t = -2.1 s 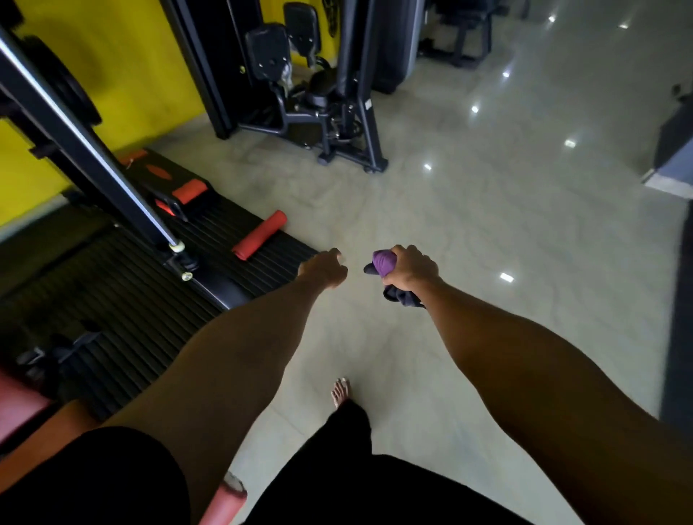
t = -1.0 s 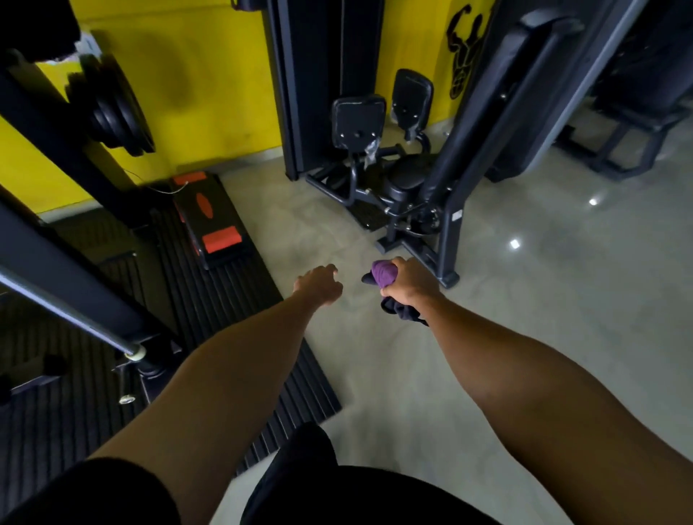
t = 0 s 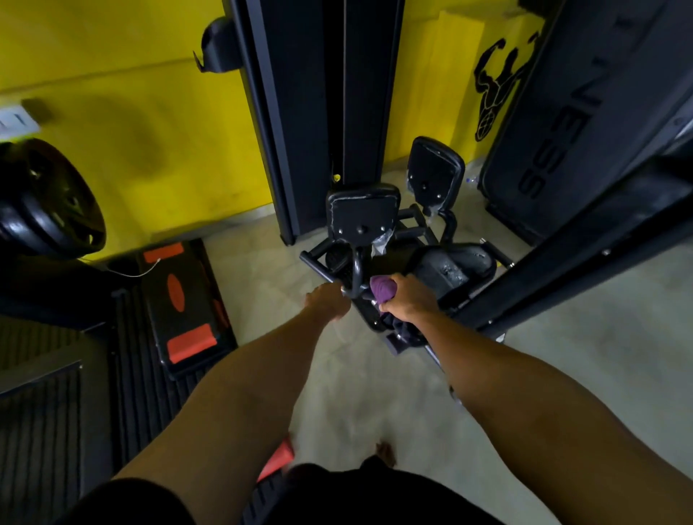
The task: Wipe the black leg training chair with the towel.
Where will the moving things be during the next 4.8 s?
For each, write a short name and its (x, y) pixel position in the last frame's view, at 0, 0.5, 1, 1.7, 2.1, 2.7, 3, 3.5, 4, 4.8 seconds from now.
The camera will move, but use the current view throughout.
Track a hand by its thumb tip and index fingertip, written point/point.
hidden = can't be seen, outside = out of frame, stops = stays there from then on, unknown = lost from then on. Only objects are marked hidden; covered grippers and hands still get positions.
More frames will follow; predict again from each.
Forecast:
purple and black towel: (383, 290) (387, 217) (363, 173) (349, 175) (376, 177) (385, 189) (351, 177) (370, 207) (364, 213) (365, 187)
black swivel thigh pad: (363, 214) (363, 214) (354, 204) (357, 210) (357, 211) (356, 213) (343, 209) (343, 210) (341, 210) (344, 204)
left hand: (347, 293)/(343, 282) (356, 230)/(352, 225) (343, 194)/(338, 185) (343, 196)/(335, 185) (342, 196)/(332, 183) (339, 188)/(326, 181) (335, 182)/(325, 174) (347, 177)/(336, 173) (342, 176)/(340, 164) (344, 168)/(346, 160)
right hand: (379, 305)/(392, 279) (380, 230)/(391, 208) (351, 181)/(363, 171) (342, 180)/(346, 174) (373, 182)/(378, 173) (379, 206)/(383, 186) (346, 181)/(353, 168) (370, 201)/(368, 206) (357, 215)/(357, 209) (358, 186)/(364, 185)

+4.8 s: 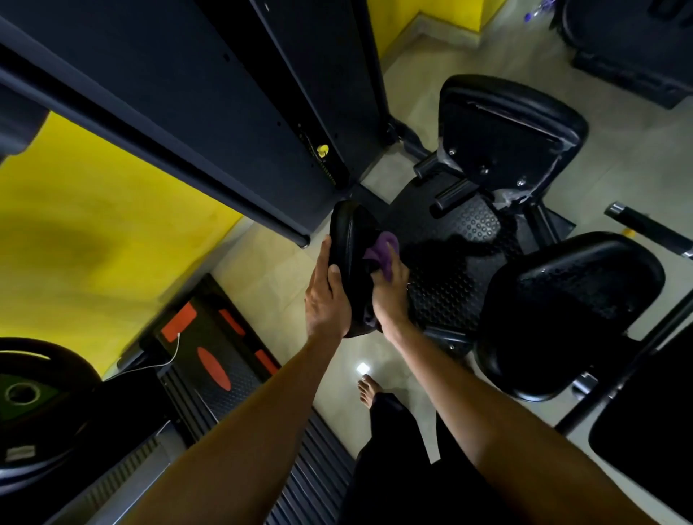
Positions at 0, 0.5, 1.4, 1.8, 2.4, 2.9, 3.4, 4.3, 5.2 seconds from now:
purple and black towel: (381, 257) (373, 236) (347, 236) (378, 222) (376, 218) (378, 254) (374, 269) (402, 295) (399, 292)
black swivel thigh pad: (354, 266) (354, 267) (354, 274) (359, 278) (357, 278) (352, 274) (350, 271) (351, 284) (358, 276)
left hand: (331, 264)/(326, 238) (332, 265)/(326, 235) (340, 267)/(338, 246) (345, 246)/(332, 216) (344, 244)/(335, 217) (343, 244)/(336, 214) (345, 242)/(337, 215) (335, 259)/(320, 236) (339, 265)/(316, 243)
right hand: (368, 268)/(378, 248) (361, 253)/(376, 222) (343, 239)/(354, 217) (369, 214)/(367, 216) (372, 221)/(377, 215) (368, 274)/(378, 256) (358, 295)/(370, 270) (389, 301)/(390, 290) (391, 302)/(397, 297)

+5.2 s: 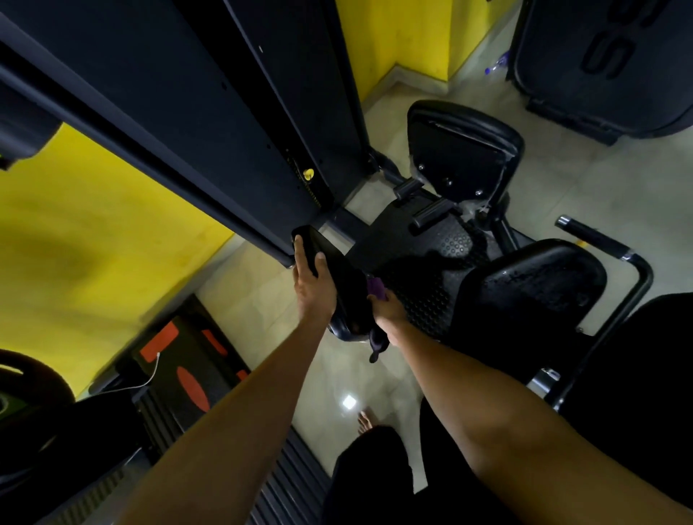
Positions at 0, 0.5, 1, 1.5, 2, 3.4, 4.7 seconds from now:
purple and black towel: (376, 291) (419, 299) (455, 425) outside outside outside outside
black swivel thigh pad: (339, 283) (345, 301) (390, 279) stops
left hand: (318, 255)/(298, 237) (337, 321)/(308, 287) (404, 439)/(402, 407) outside outside outside outside
right hand: (368, 300)/(374, 297) (413, 309)/(420, 306) (464, 451)/(475, 429) outside outside outside outside

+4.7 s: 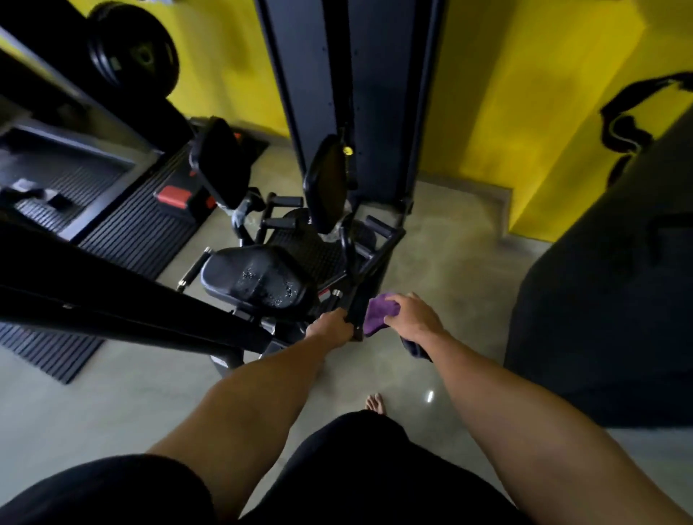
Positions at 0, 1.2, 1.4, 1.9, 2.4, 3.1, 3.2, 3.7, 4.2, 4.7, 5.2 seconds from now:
purple and black towel: (381, 314) (353, 221) (347, 195) (331, 142) (321, 134) (320, 132) (321, 131) (321, 136) (317, 179) (313, 177) (303, 170)
black swivel thigh pad: (326, 183) (326, 183) (326, 183) (325, 177) (322, 188) (322, 191) (322, 192) (326, 192) (328, 214) stops
left hand: (349, 327)/(347, 316) (321, 231)/(312, 233) (314, 205)/(310, 207) (309, 167)/(310, 166) (306, 173)/(307, 166) (310, 169)/(307, 164) (311, 163)/(310, 159) (314, 160)/(310, 152) (314, 161)/(303, 153) (314, 156)/(304, 150) (313, 156)/(305, 148)
right hand: (388, 318)/(386, 300) (359, 219)/(350, 214) (353, 195)/(352, 190) (330, 142)/(337, 144) (314, 140)/(323, 130) (316, 134)/(324, 131) (314, 137)/(320, 129) (313, 134)/(315, 140) (313, 174)/(310, 182) (313, 176)/(308, 181) (306, 167)/(301, 171)

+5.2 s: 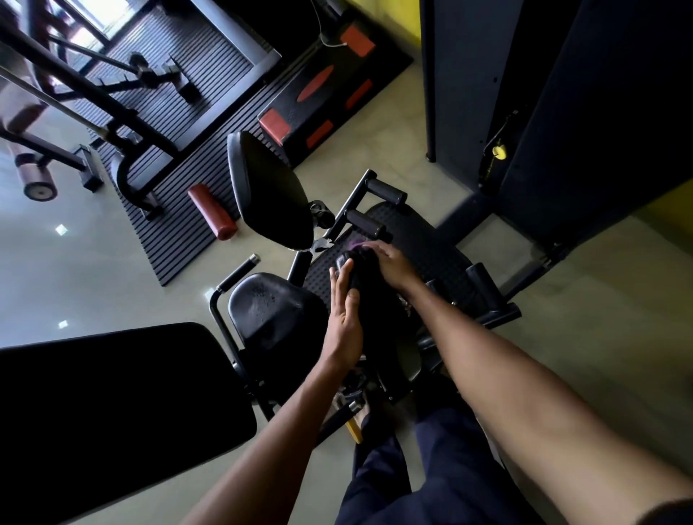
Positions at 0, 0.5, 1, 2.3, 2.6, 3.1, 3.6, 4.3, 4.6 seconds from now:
purple and black towel: (361, 252) (382, 271) (389, 281) (413, 344) (408, 346) (411, 316) (404, 337) (313, 399) (282, 390)
black swivel thigh pad: (375, 316) (371, 323) (372, 317) (374, 302) (376, 296) (380, 291) (380, 293) (392, 276) (392, 276)
left hand: (355, 288)/(352, 259) (356, 291)/(353, 262) (370, 306)/(350, 274) (364, 326)/(351, 297) (361, 317)/(354, 287) (356, 308)/(355, 277) (339, 324)/(340, 301) (288, 429)/(291, 416) (278, 417)/(281, 408)
right hand: (367, 251)/(359, 250) (375, 297)/(378, 276) (385, 302)/(380, 288) (388, 352)/(399, 340) (406, 341)/(406, 337) (392, 336)/(399, 321) (373, 366)/(388, 350) (321, 422)/(321, 398) (300, 408)/(291, 388)

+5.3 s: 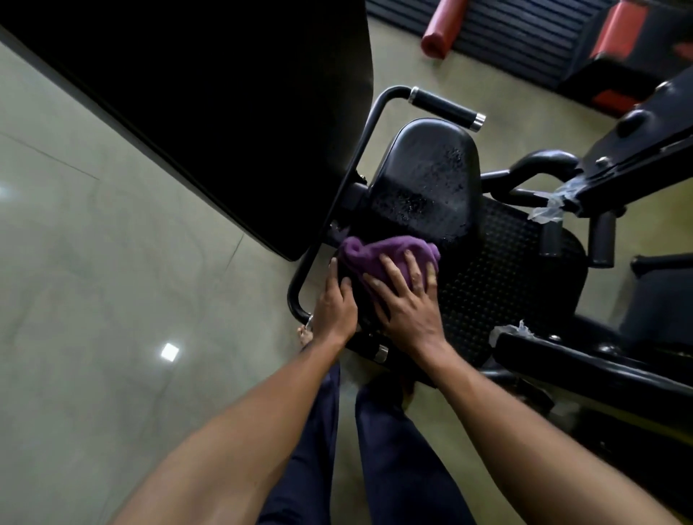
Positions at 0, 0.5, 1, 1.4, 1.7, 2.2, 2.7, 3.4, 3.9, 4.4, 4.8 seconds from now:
purple and black towel: (387, 259) (388, 238) (389, 202) (383, 181) (374, 184) (385, 168) (420, 156) (446, 131) (432, 124) (428, 115) (453, 120)
left hand: (346, 278)/(334, 259) (348, 279)/(332, 260) (353, 247)/(344, 236) (356, 248)/(346, 235) (355, 248)/(346, 239) (356, 247)/(349, 240) (367, 221)/(357, 207) (386, 180)/(375, 171) (390, 168)/(382, 166) (391, 170)/(380, 164) (390, 174)/(381, 166)
right hand: (380, 302)/(376, 276) (374, 273)/(366, 252) (374, 246)/(362, 225) (357, 221)/(353, 206) (354, 221)/(351, 203) (359, 200)/(363, 189) (396, 188)/(400, 166) (410, 168)/(419, 140) (398, 154)/(400, 134) (418, 124)/(433, 121) (414, 139)/(422, 126)

